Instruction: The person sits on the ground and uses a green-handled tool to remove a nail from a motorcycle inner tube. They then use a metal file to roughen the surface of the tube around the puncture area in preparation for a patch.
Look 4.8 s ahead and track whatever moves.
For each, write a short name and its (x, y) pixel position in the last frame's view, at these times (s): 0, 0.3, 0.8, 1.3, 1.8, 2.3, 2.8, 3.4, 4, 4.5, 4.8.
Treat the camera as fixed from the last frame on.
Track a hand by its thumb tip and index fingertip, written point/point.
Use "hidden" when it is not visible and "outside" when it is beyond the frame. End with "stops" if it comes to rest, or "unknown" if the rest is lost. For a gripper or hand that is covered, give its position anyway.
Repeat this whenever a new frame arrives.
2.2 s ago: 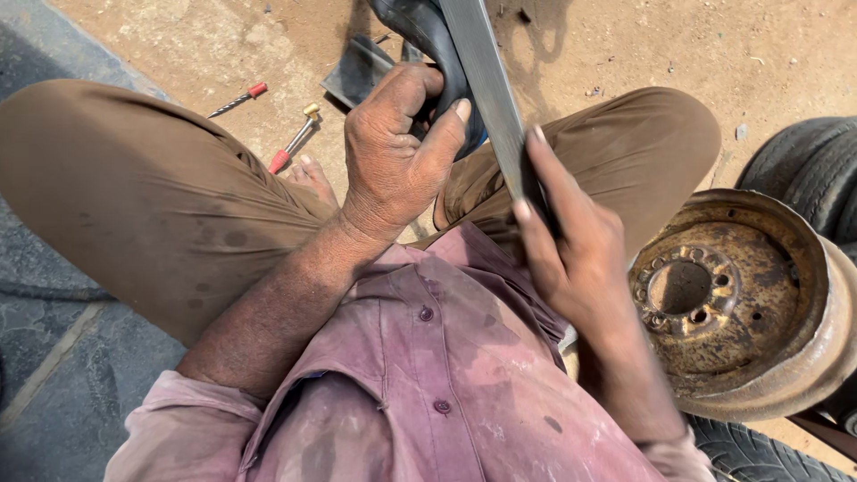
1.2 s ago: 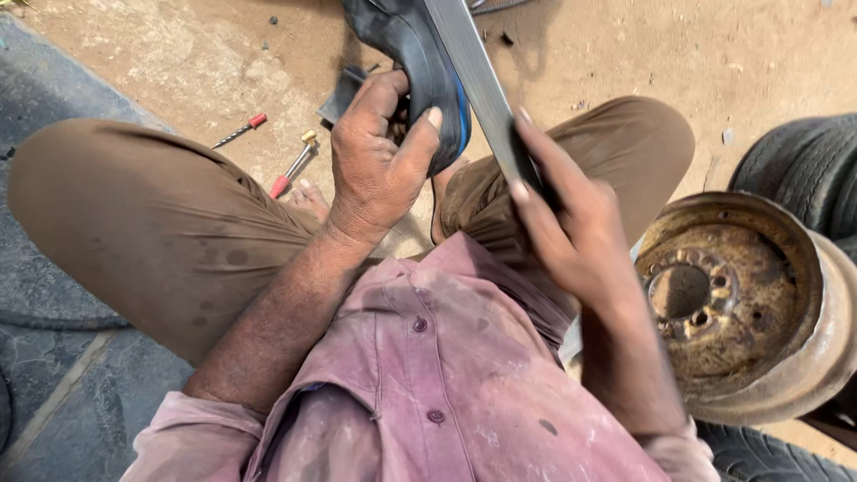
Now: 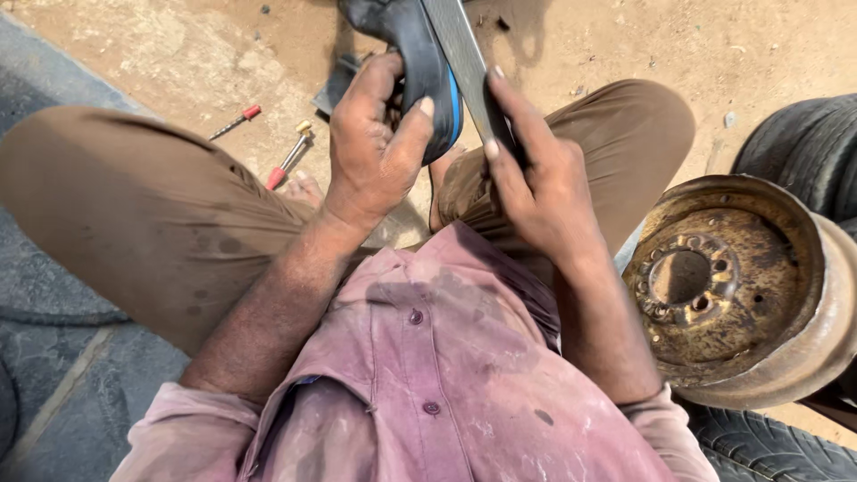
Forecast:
black inner tube with blue stripe: (426, 67) (405, 73) (417, 72) (406, 66) (418, 71) (408, 73) (404, 71) (406, 68) (422, 75) (396, 60) (412, 53)
flat metal file: (455, 43) (439, 68) (445, 38) (454, 60) (472, 87) (452, 82) (436, 62) (464, 64) (465, 78) (424, 36) (462, 83)
left hand: (421, 110)/(419, 76) (419, 113)/(421, 87) (413, 112)/(420, 85) (406, 105)/(403, 75) (422, 112)/(428, 81) (405, 118)/(406, 91) (419, 107)/(422, 99) (415, 105)/(423, 80) (432, 111)/(432, 100) (419, 105)/(409, 96) (434, 109)/(419, 95)
right hand: (497, 158)/(505, 96) (488, 183)/(493, 117) (484, 151)/(493, 82) (498, 172)/(500, 104) (514, 185)/(522, 119) (497, 196)/(500, 129) (481, 168)/(487, 103) (499, 170)/(505, 98) (498, 182)/(509, 116) (468, 152)/(474, 82) (504, 202)/(511, 138)

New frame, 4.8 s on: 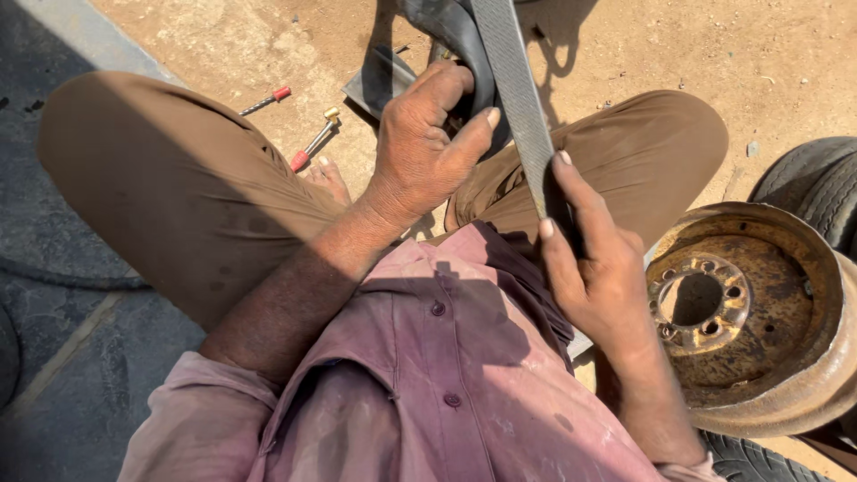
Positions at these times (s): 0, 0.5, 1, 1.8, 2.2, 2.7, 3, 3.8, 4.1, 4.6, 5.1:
black inner tube with blue stripe: (469, 54) (462, 55) (457, 61) (447, 64) (455, 64) (442, 59) (469, 61) (456, 61) (469, 63) (452, 67) (468, 65)
flat metal file: (518, 91) (522, 76) (484, 57) (479, 77) (491, 95) (470, 56) (513, 105) (511, 107) (501, 57) (505, 93) (517, 119)
left hand: (483, 113)/(470, 98) (475, 94)/(452, 66) (474, 94)/(462, 74) (467, 93)/(463, 72) (469, 96)/(465, 71) (469, 95)/(453, 67) (478, 97)/(461, 65) (462, 101)/(448, 60) (472, 103)/(464, 57) (454, 98)/(443, 45) (459, 105)/(448, 48)
right hand: (544, 216)/(561, 152) (539, 209)/(557, 138) (515, 189)/(527, 125) (520, 205)/(527, 143) (526, 215)/(533, 153) (525, 199)/(532, 134) (551, 232)/(555, 171) (547, 228)/(549, 159) (546, 203)/(550, 136) (540, 213)/(542, 147) (548, 232)/(554, 165)

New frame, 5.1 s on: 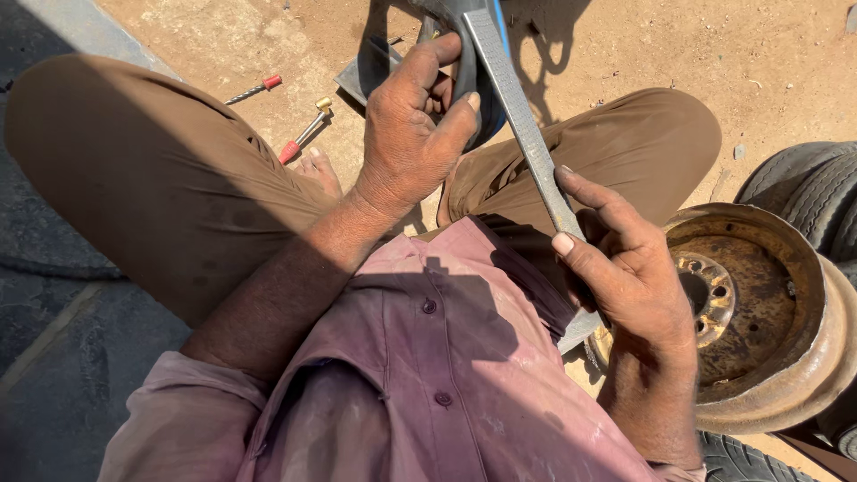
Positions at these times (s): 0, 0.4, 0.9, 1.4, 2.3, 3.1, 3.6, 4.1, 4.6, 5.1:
black inner tube with blue stripe: (470, 60) (445, 62) (478, 64) (469, 60) (460, 56) (449, 54) (476, 55) (453, 64) (466, 59) (467, 57)
flat metal file: (518, 115) (498, 110) (671, 79) (522, 81) (550, 62) (510, 78) (520, 79) (486, 69) (495, 39) (507, 42)
left hand: (460, 101)/(450, 44) (443, 103)/(432, 46) (459, 92)/(453, 46) (470, 98)/(461, 78) (459, 88)/(448, 49) (459, 97)/(452, 73) (471, 103)/(464, 73) (463, 106)/(456, 66) (463, 99)/(461, 61) (468, 98)/(463, 62)
right hand: (549, 229)/(554, 162) (541, 222)/(539, 154) (635, 185)/(620, 123) (549, 214)/(573, 144) (557, 188)/(583, 113) (542, 204)/(556, 132) (540, 206)/(559, 135) (514, 185)/(534, 114) (519, 153)/(540, 79) (533, 162)/(550, 90)

